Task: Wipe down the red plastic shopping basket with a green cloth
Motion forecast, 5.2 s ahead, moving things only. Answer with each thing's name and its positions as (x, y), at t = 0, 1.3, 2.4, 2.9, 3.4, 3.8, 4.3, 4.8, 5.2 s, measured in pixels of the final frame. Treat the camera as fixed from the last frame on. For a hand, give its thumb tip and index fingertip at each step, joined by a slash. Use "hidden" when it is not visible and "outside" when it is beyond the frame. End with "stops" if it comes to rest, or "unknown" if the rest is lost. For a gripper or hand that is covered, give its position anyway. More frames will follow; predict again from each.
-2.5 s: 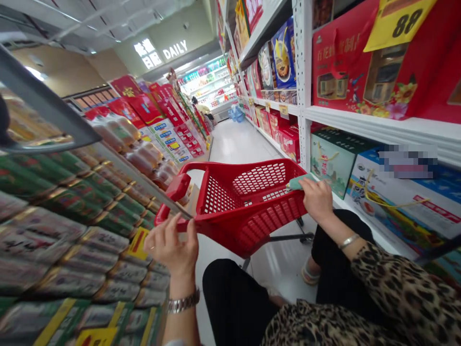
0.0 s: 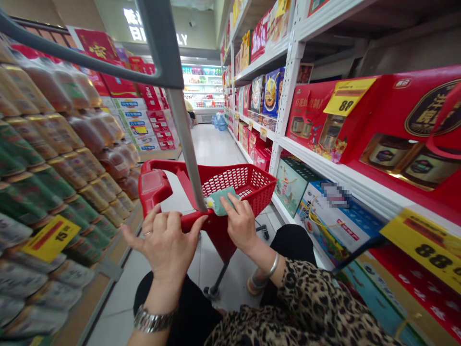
red plastic wheeled shopping basket: (216, 200) (215, 183) (207, 189) (214, 194) (217, 184) (211, 189) (216, 186) (210, 187) (202, 193)
green cloth: (223, 201) (243, 188) (219, 188) (269, 173) (201, 198) (235, 182) (256, 182) (264, 178) (262, 179)
left hand: (203, 217)/(185, 221) (234, 201)/(219, 180) (183, 197)/(175, 182) (171, 206)/(167, 190) (179, 225)/(163, 192) (190, 212)/(193, 190) (231, 210)/(222, 186) (227, 201)/(218, 186) (234, 200)/(221, 185)
right hand: (231, 211)/(218, 199) (254, 200)/(247, 185) (223, 198)/(212, 189) (272, 185)/(262, 172) (197, 215)/(190, 204) (245, 192)/(229, 184) (259, 193)/(247, 182) (267, 186)/(256, 178) (258, 189)/(249, 181)

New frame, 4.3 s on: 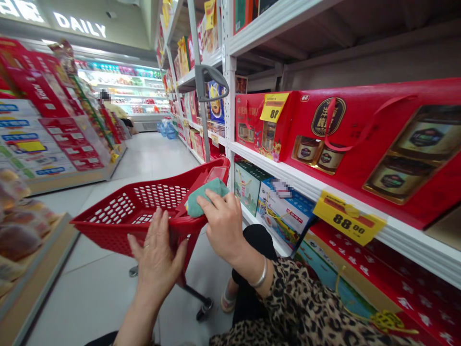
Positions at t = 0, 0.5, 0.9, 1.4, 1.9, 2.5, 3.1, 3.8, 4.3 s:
red plastic wheeled shopping basket: (155, 213) (151, 214) (137, 226) (124, 238) (142, 239) (162, 220) (190, 200) (172, 220) (133, 238)
green cloth: (205, 197) (213, 190) (212, 192) (205, 185) (206, 175) (171, 217) (186, 225) (219, 181) (219, 180)
left hand: (181, 236)/(164, 211) (175, 226)/(162, 210) (184, 222)/(167, 208) (168, 231)/(152, 210) (84, 280)/(61, 283) (123, 258)/(113, 244) (177, 250)/(174, 244) (102, 271)/(106, 252) (135, 248)/(120, 227)
right hand: (209, 209)/(195, 199) (218, 198)/(205, 193) (209, 204)/(199, 196) (200, 193)/(193, 190) (202, 182)/(197, 182) (169, 226)/(157, 226) (184, 234)/(175, 231) (219, 190)/(211, 187) (226, 184)/(212, 179)

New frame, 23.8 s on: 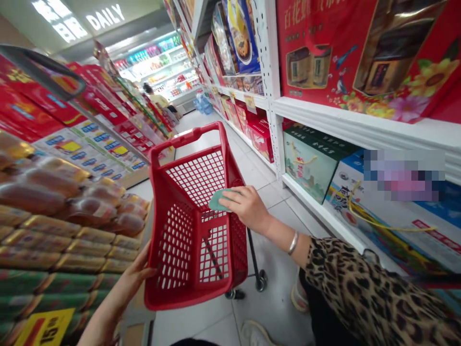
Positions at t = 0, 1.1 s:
green cloth: (221, 200) (261, 149)
right hand: (228, 204)/(218, 202) (264, 159)/(254, 152)

